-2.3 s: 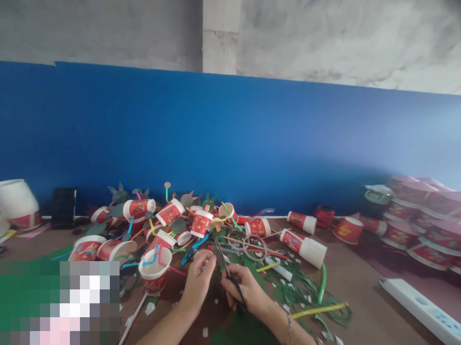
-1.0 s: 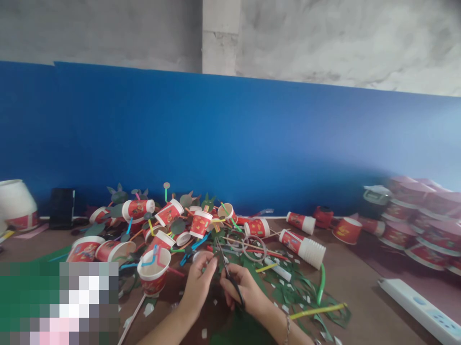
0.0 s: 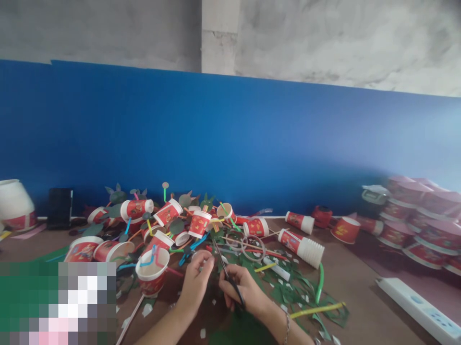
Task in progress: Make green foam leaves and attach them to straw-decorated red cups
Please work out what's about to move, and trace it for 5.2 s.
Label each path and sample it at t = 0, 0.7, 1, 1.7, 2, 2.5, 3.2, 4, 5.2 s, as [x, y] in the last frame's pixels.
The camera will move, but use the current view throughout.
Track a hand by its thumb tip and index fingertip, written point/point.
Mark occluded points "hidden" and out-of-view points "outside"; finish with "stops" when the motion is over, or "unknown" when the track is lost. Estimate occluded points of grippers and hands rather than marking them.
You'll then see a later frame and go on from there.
black-handled scissors: [227, 274] [227, 275] [228, 275] [232, 275] [237, 262] [226, 263] [222, 262] [255, 255] [233, 269]
small green foam leaf piece: [215, 258] [215, 257] [215, 257] [215, 260] [215, 264] [214, 268] [215, 271] hidden hidden
left hand: [214, 257]/[214, 264] [213, 256]/[213, 265] [213, 256]/[213, 265] [212, 258]/[210, 268] [212, 260]/[208, 273] [211, 264]/[212, 275] [210, 270]/[212, 268] [211, 259]/[213, 258] [211, 255]/[218, 274]
right hand: [216, 285]/[221, 286] [217, 285]/[222, 287] [218, 286]/[224, 288] [223, 283]/[227, 287] [235, 268]/[232, 265] [238, 280]/[227, 266] [236, 275]/[225, 262] [242, 250]/[246, 244] [243, 271]/[230, 260]

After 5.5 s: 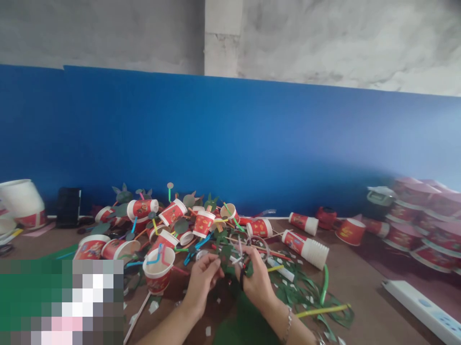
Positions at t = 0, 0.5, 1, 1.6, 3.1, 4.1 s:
black-handled scissors: [242, 261] [233, 274] stops
left hand: [222, 258]/[220, 265] [217, 256]/[216, 266] [220, 258]/[218, 268] [220, 258]/[217, 268] [222, 257]/[217, 274] [220, 256]/[214, 272]
right hand: [242, 266]/[237, 252] [221, 280]/[222, 280] [221, 278]/[226, 283] stops

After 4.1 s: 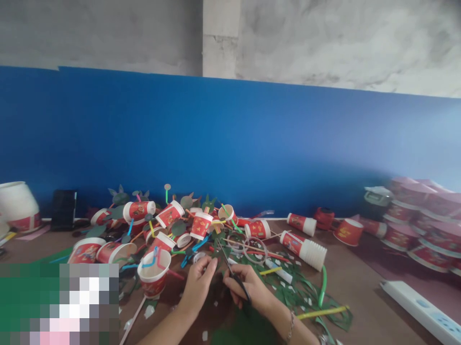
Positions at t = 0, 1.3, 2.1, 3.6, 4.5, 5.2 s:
left hand: [217, 258]/[211, 274] [221, 262]/[223, 270] [220, 262]/[218, 274] stops
right hand: [221, 281]/[226, 285] [220, 284]/[223, 284] [220, 282]/[224, 285] [221, 283]/[221, 268] [221, 282]/[222, 262] [221, 283]/[222, 266]

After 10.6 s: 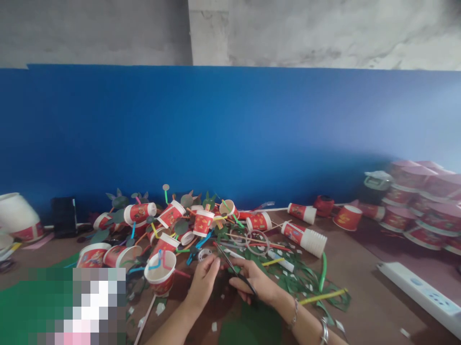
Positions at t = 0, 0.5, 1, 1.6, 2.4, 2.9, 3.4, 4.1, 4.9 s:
black-handled scissors: [235, 271] [235, 271] [235, 271] [236, 271] [237, 273] [238, 272] [240, 264] stops
small green foam leaf piece: [223, 261] [223, 261] [224, 260] [223, 261] [223, 263] [223, 264] [227, 272] stops
left hand: [221, 257]/[219, 272] [222, 258]/[219, 272] [223, 258]/[222, 273] [221, 258]/[221, 274] [223, 261]/[218, 274] [222, 260]/[215, 275] [227, 268]/[224, 278] [228, 264]/[226, 271] [229, 264]/[226, 271]
right hand: [226, 282]/[223, 268] [227, 283]/[224, 270] [227, 281]/[224, 270] [227, 282]/[226, 271] [230, 284]/[225, 276] [230, 284]/[228, 277] [231, 270]/[230, 270] [229, 266]/[233, 269] [227, 270]/[232, 274]

